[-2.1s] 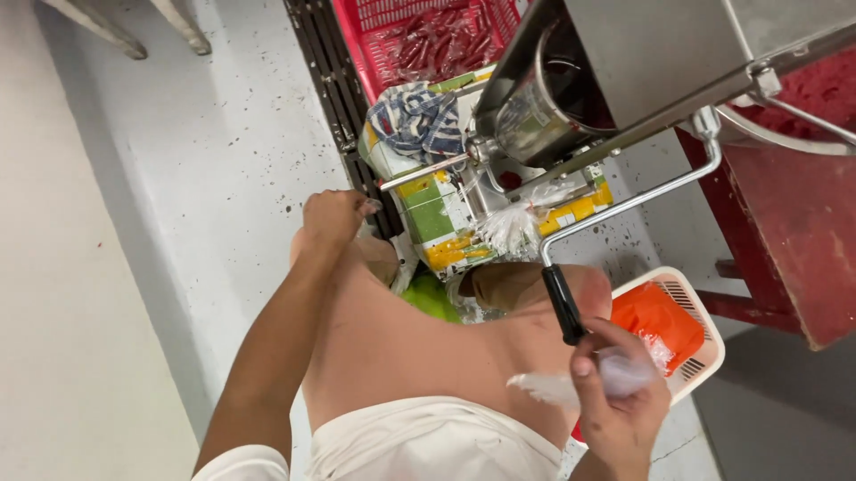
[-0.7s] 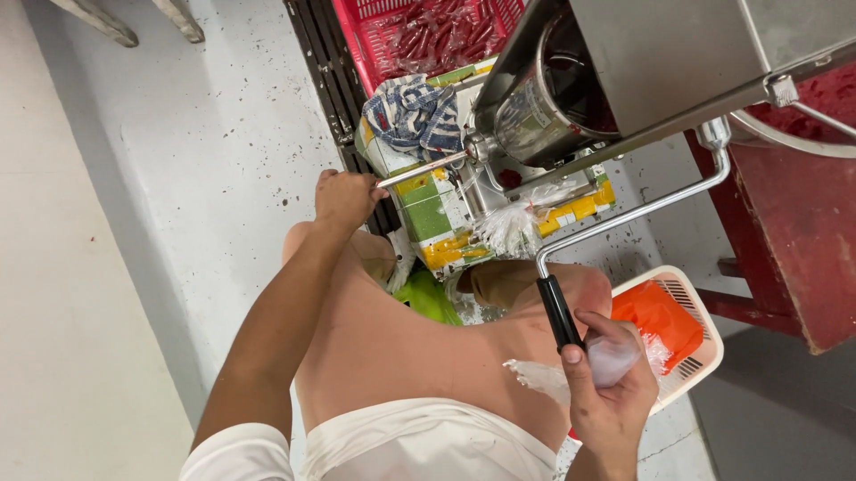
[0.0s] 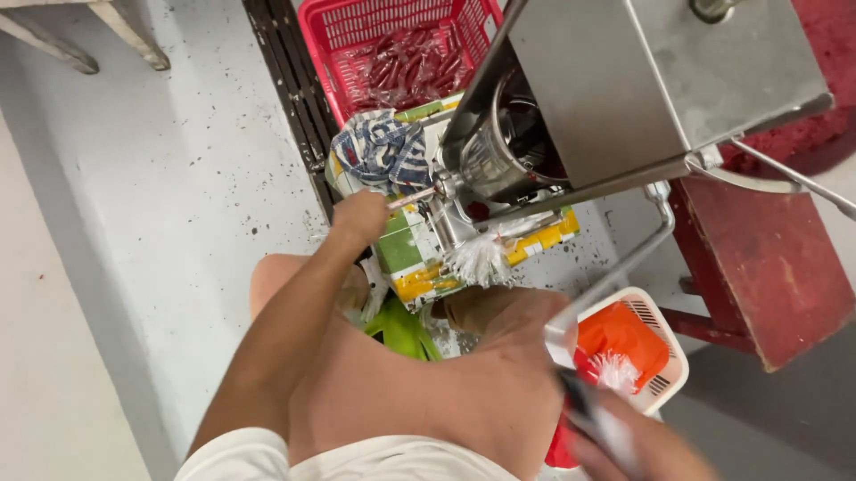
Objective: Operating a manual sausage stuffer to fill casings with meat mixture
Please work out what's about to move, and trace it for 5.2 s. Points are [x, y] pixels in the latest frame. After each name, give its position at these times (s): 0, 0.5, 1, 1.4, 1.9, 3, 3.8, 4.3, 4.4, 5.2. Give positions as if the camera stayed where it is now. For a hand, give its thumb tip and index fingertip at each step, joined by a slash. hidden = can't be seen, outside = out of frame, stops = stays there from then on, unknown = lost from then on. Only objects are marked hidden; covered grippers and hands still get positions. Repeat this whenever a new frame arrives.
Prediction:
metal crank with black grip: [595, 291] [638, 226] [567, 262] [559, 264] [659, 229] stops
bundle of clear casings: [602, 425] [631, 269] [523, 375] [515, 378] [588, 337] [432, 338] [453, 338] [522, 344] [527, 345] [531, 350]
single clear casing: [399, 203] [414, 196] [402, 204] [379, 210] [331, 219] hidden hidden hidden hidden hidden
single clear casing: hidden hidden hidden hidden hidden hidden [399, 314] [332, 228] [333, 227] [338, 224]
left hand: [379, 223]/[378, 223] [411, 202]/[395, 208] [392, 209]/[391, 209] [373, 215]/[372, 215] [329, 221]/[321, 221] [428, 307]/[438, 293] [390, 274]/[378, 273] [336, 238]/[327, 231] [335, 236]/[327, 230] [344, 233]/[334, 225]
right hand: [585, 429]/[584, 422] [621, 269]/[643, 279] [529, 331]/[540, 359] [519, 334]/[517, 355] [616, 315]/[623, 311] [430, 311]/[422, 315] [455, 297]/[442, 300] [551, 302]/[538, 303] [555, 304]/[541, 305] [557, 309]/[542, 309]

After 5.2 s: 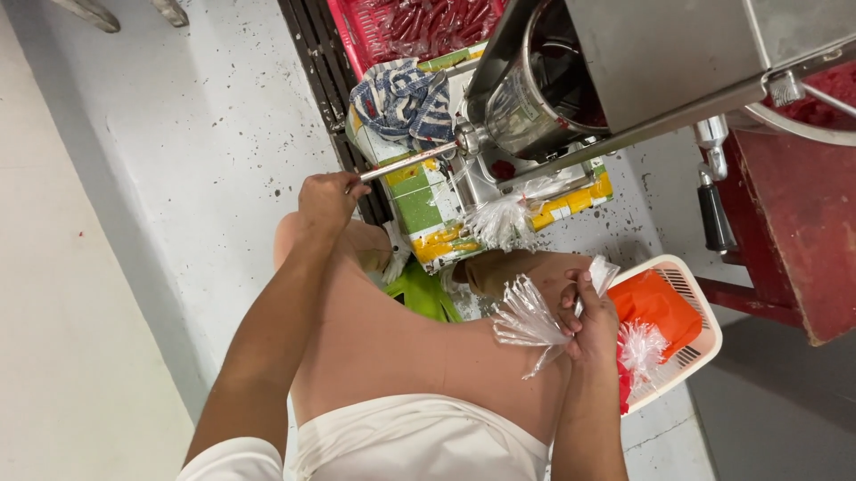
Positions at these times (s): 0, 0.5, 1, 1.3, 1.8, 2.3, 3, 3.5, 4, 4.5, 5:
metal crank with black grip: [708, 184] [708, 184] [708, 184] [678, 179] [625, 234] [664, 240] [636, 194] stops
bundle of clear casings: [555, 314] [594, 324] [626, 263] [671, 243] [573, 417] [624, 433] [505, 364] [465, 313] [447, 289] [439, 294] [447, 295]
single clear casing: [358, 182] [399, 164] [410, 159] [439, 143] [431, 154] [409, 165] [364, 90] hidden hidden hidden hidden
left hand: [365, 191]/[355, 183] [397, 177]/[393, 172] [378, 176]/[385, 185] [436, 157]/[424, 169] [429, 159]/[422, 171] [406, 167]/[404, 169] [368, 105]/[366, 83] [462, 258]/[473, 252] [433, 238]/[439, 234] [400, 232]/[404, 226] [416, 236]/[399, 212]
right hand: [586, 272]/[569, 273] [645, 281]/[627, 279] [656, 240]/[665, 237] [657, 244]/[671, 259] [646, 416]/[599, 441] [752, 459]/[669, 445] [513, 313]/[500, 312] [470, 280]/[441, 272] [457, 271]/[439, 274] [446, 270]/[437, 274] [456, 268]/[455, 274]

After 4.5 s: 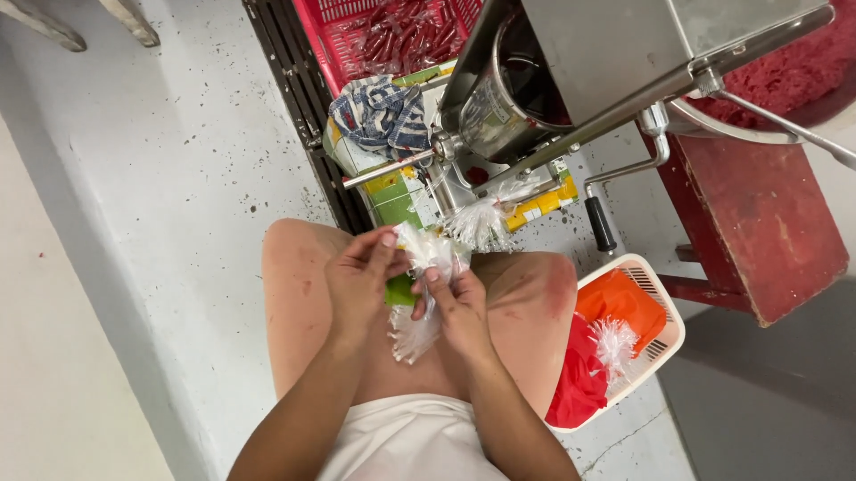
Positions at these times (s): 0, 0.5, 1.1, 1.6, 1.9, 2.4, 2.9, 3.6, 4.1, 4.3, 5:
bundle of clear casings: [425, 291] [433, 293] [452, 304] [440, 329] [438, 351] [428, 335] [425, 353] [412, 328] [409, 314] [410, 321] [567, 336]
single clear casing: hidden hidden hidden hidden [419, 284] [406, 291] [379, 292] [393, 279] [399, 279] [392, 277] [330, 198]
left hand: [386, 234]/[389, 228] [398, 242]/[380, 221] [432, 253]/[431, 276] [423, 272]/[425, 267] [417, 269]/[412, 280] [389, 264]/[367, 244] [357, 260]/[353, 235] [375, 268]/[375, 250] [399, 273]/[367, 237] [404, 295]/[376, 230] [335, 198]/[327, 203]
right hand: [431, 268]/[422, 273] [440, 266]/[439, 272] [460, 278]/[456, 280] [451, 293]/[444, 295] [436, 306]/[429, 299] [457, 276]/[422, 281] [435, 284]/[424, 304] [425, 278]/[417, 284] [395, 281]/[394, 271] [399, 287]/[395, 285] [620, 292]/[591, 316]

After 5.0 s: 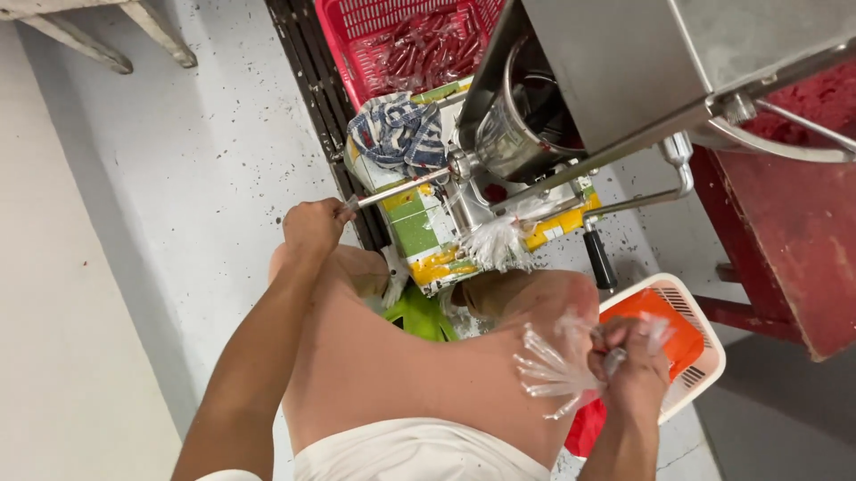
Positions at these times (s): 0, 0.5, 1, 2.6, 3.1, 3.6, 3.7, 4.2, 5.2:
metal crank with black grip: [622, 206] [622, 206] [622, 206] [791, 201] [768, 204] [723, 210] [615, 246] [624, 260] [624, 260]
bundle of clear casings: [586, 363] [606, 357] [583, 343] [849, 360] [831, 336] [804, 301] [569, 377] [485, 363] [463, 344]
single clear casing: [348, 210] [350, 209] [354, 209] [430, 173] [415, 183] [383, 197] [361, 203] hidden hidden
left hand: [352, 210]/[345, 215] [349, 213]/[339, 217] [356, 210]/[348, 207] [424, 185]/[413, 188] [412, 193]/[406, 189] [381, 202]/[380, 205] [358, 207]/[361, 217] [460, 143]/[454, 113] [407, 276]/[413, 245]
right hand: [645, 319]/[612, 343] [681, 327]/[649, 346] [632, 296]/[619, 284] [839, 401]/[825, 372] unknown

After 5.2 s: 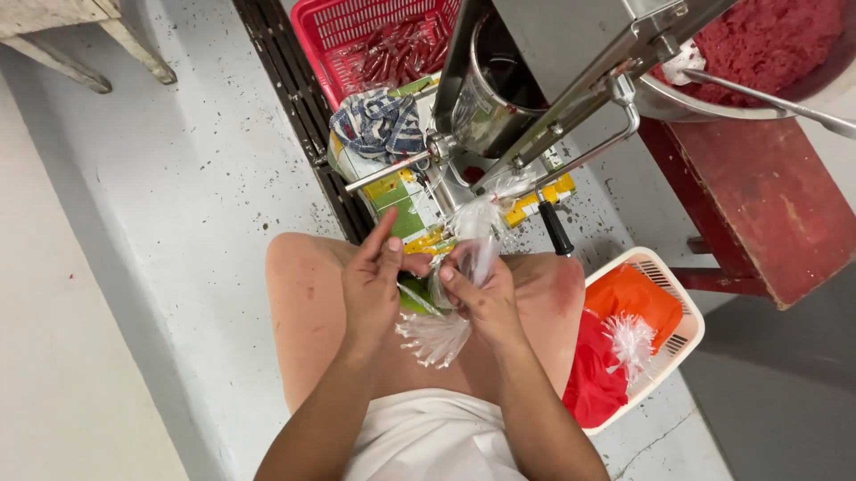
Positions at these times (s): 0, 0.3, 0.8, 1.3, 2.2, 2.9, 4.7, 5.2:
metal crank with black grip: [568, 167] [568, 167] [568, 167] [568, 167] [568, 167] [568, 167] hidden [695, 130]
bundle of clear casings: [452, 305] [447, 303] [437, 314] [432, 308] [470, 277] [552, 285] hidden [722, 222]
single clear casing: hidden hidden hidden hidden [352, 224] [326, 199] [393, 173] [378, 182]
left hand: [394, 240]/[397, 213] [418, 257]/[418, 217] [449, 259]/[447, 233] [422, 239]/[430, 226] [351, 213]/[349, 208] [326, 207]/[323, 209] [383, 190]/[375, 190] [367, 195]/[365, 198]
right hand: [443, 268]/[452, 256] [449, 264]/[434, 259] [435, 268]/[437, 289] [427, 283]/[414, 284] [457, 278]/[447, 279] [579, 252]/[571, 252] unknown

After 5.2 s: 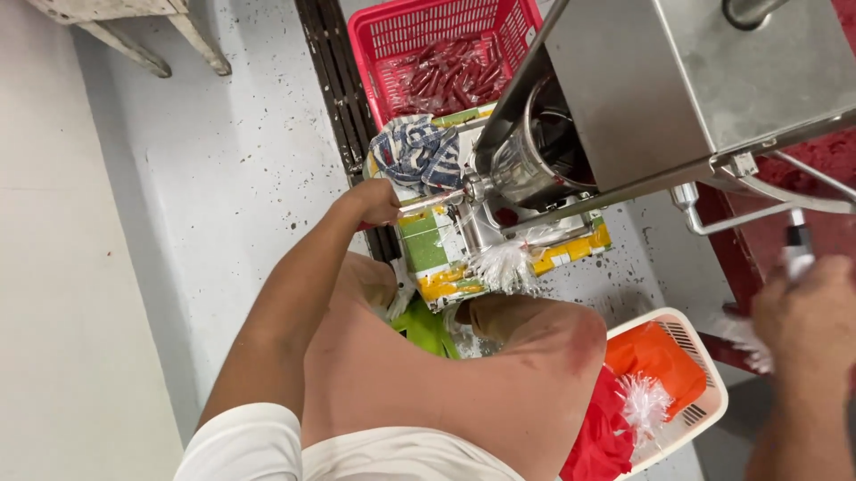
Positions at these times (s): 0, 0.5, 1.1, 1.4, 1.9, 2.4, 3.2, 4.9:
metal crank with black grip: [756, 215] [815, 202] [586, 263] [586, 263] [586, 263] [586, 263] [586, 263] [775, 217]
bundle of clear casings: [769, 314] outside [485, 410] [463, 365] [452, 365] [444, 354] [462, 365] [827, 257]
single clear casing: hidden hidden hidden hidden hidden [437, 303] [385, 272] [434, 201]
left hand: [399, 218]/[396, 220] [403, 213]/[397, 214] [457, 172]/[441, 137] [452, 311]/[467, 290] [444, 308]/[443, 305] [430, 293]/[442, 284] [388, 241]/[381, 237] [402, 213]/[406, 224]
right hand: [780, 263]/[808, 280] outside [497, 381]/[484, 361] [460, 333]/[453, 331] [444, 328]/[442, 337] [428, 329]/[437, 322] [458, 326]/[464, 353] [814, 250]/[835, 256]

